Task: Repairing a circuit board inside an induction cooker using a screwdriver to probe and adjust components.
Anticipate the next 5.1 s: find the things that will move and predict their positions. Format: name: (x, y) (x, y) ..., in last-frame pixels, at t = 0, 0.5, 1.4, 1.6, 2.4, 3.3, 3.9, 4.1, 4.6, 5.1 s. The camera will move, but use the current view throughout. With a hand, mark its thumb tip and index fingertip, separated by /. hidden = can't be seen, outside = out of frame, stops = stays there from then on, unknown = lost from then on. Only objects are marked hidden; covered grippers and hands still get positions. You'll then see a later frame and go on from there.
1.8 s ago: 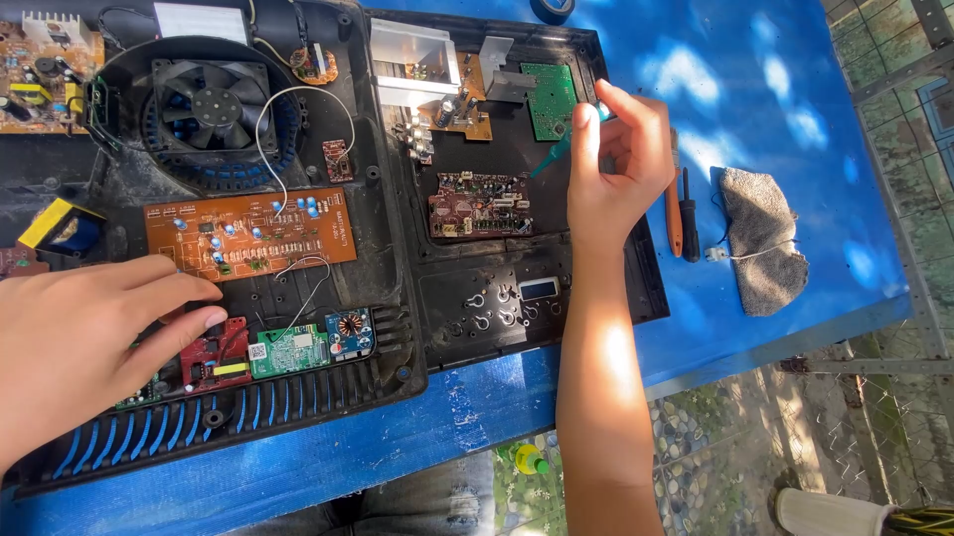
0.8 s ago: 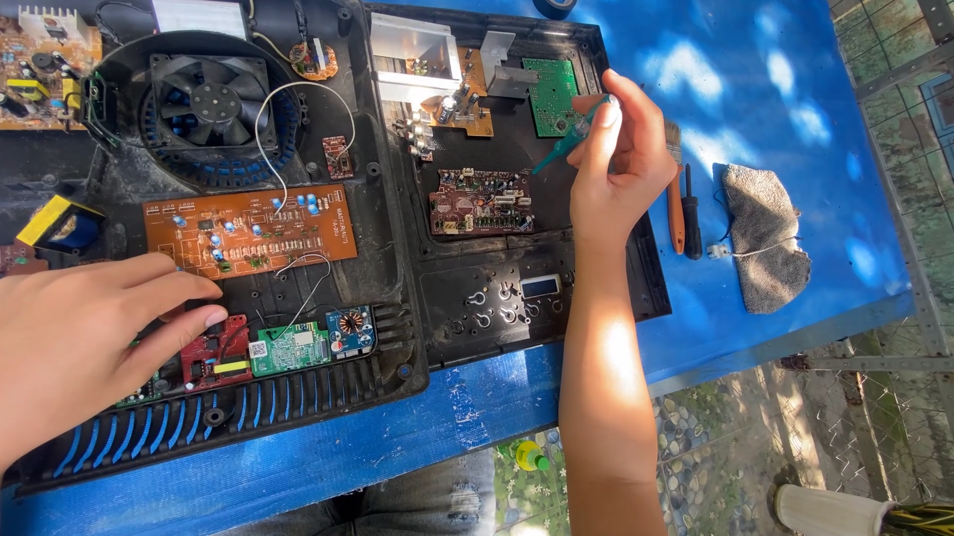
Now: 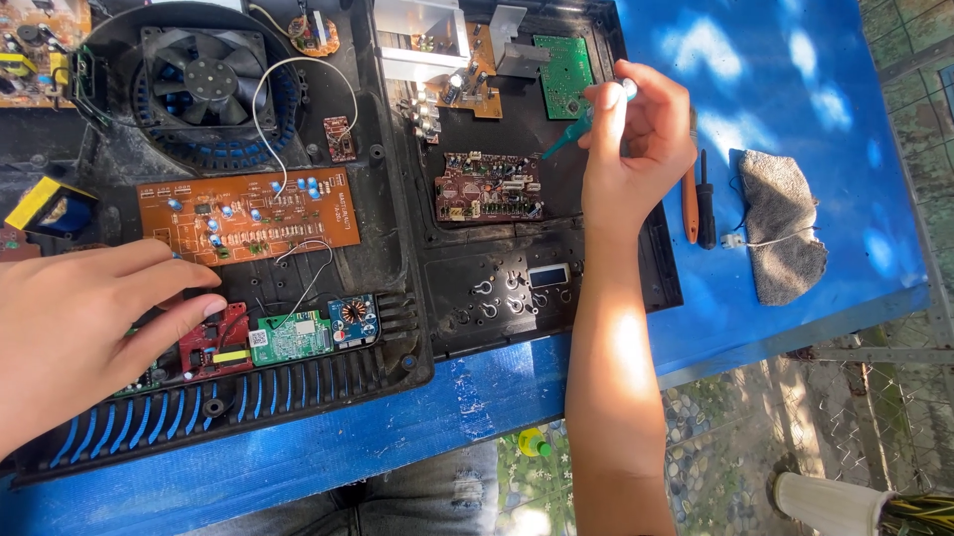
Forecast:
teal-handled screwdriver: (580, 127) (587, 127) (610, 114) (609, 112) (596, 128) (578, 129) (588, 130) (584, 126) (575, 116) (563, 131)
left hand: (212, 304)/(208, 280) (215, 307)/(212, 285) (501, 258)/(505, 186) (498, 191)/(499, 149) (473, 223)/(481, 157) (473, 219)/(474, 161) (471, 215)/(480, 158) stops
right hand: (617, 87)/(621, 73) (616, 85)/(629, 76) (591, 100)/(614, 95) (594, 99)/(617, 81) (618, 86)/(632, 77) (602, 78)/(603, 88) (635, 81)/(607, 99) (660, 69)/(603, 116) (657, 61)/(602, 96) (650, 82)/(600, 108)

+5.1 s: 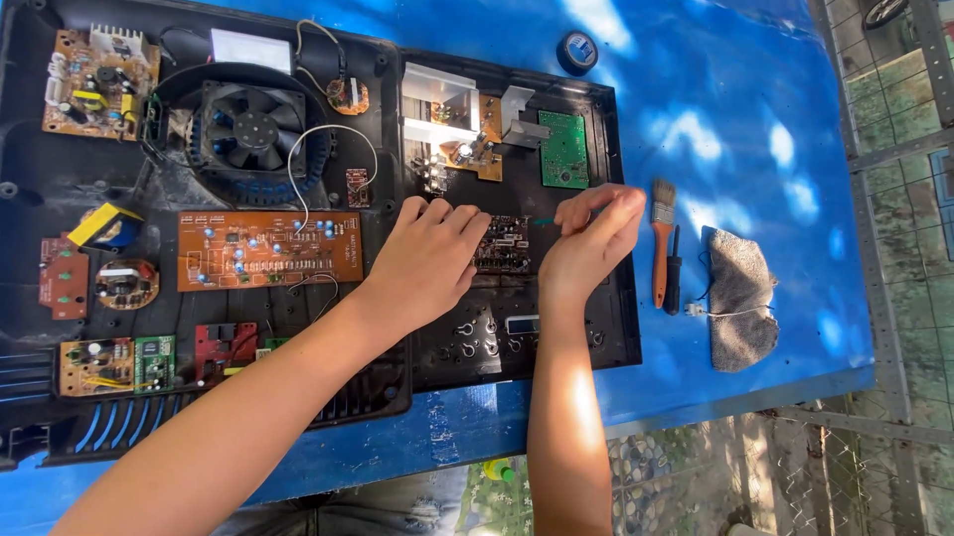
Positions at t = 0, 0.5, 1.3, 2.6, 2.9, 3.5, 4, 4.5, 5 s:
teal-handled screwdriver: (558, 220) (574, 209) (564, 218) (560, 218) (563, 224) (538, 227) (532, 225) stops
left hand: (470, 268)/(483, 223) (468, 270)/(484, 223) (467, 271)/(484, 223) (467, 270)/(482, 221) (467, 270)/(483, 221) (466, 272)/(481, 241) (468, 271)/(475, 245) (468, 270)/(477, 240) (466, 269)/(485, 234)
right hand: (634, 196)/(591, 207) (598, 200)/(607, 167) (570, 205)/(596, 205) (567, 205)/(591, 209) (584, 219)/(599, 210) (538, 215)/(571, 227) (531, 211)/(559, 224) (543, 209)/(568, 223) (533, 206)/(558, 220)

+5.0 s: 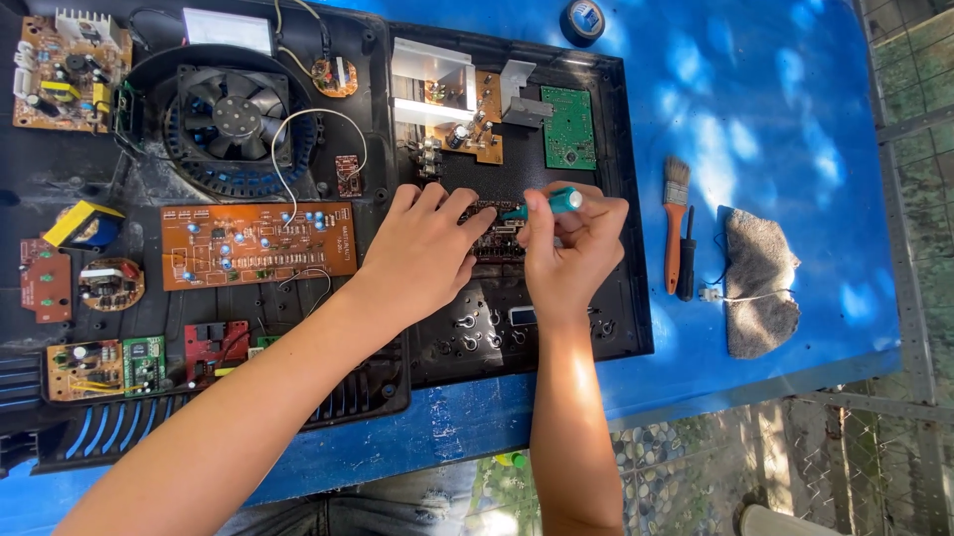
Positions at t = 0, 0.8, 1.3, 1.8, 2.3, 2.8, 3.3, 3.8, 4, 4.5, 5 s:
teal-handled screwdriver: (529, 210) (557, 214) (540, 209) (530, 212) (535, 216) (530, 213) (528, 211) (535, 214) (541, 213) stops
right hand: (533, 190)/(560, 205) (571, 197)/(595, 215) (543, 189)/(573, 207) (536, 202)/(570, 222) (541, 204)/(576, 226) (539, 196)/(573, 222) (532, 197)/(561, 181) (552, 195)/(534, 206) (565, 192)/(537, 210) stops

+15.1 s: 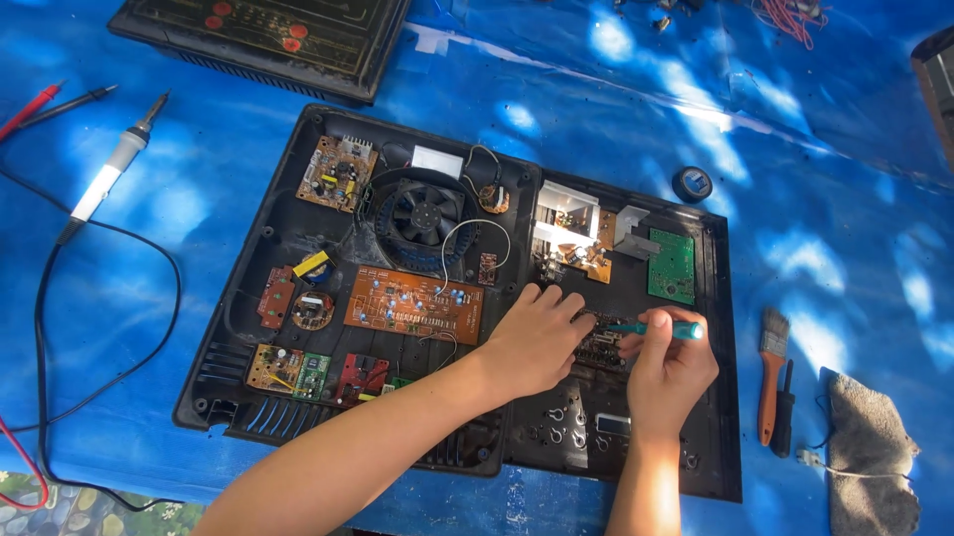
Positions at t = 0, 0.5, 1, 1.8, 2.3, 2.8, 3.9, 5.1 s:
teal-handled screwdriver: (647, 328) (655, 330) (666, 334) (657, 336) (643, 332) (638, 329) (647, 333) (647, 333)
right hand: (666, 311)/(646, 320) (677, 316)/(653, 325) (687, 324)/(661, 324) (676, 326)/(656, 327) (660, 318)/(644, 322) (650, 316)/(638, 322) (664, 317)/(643, 326) (669, 318)/(642, 326)

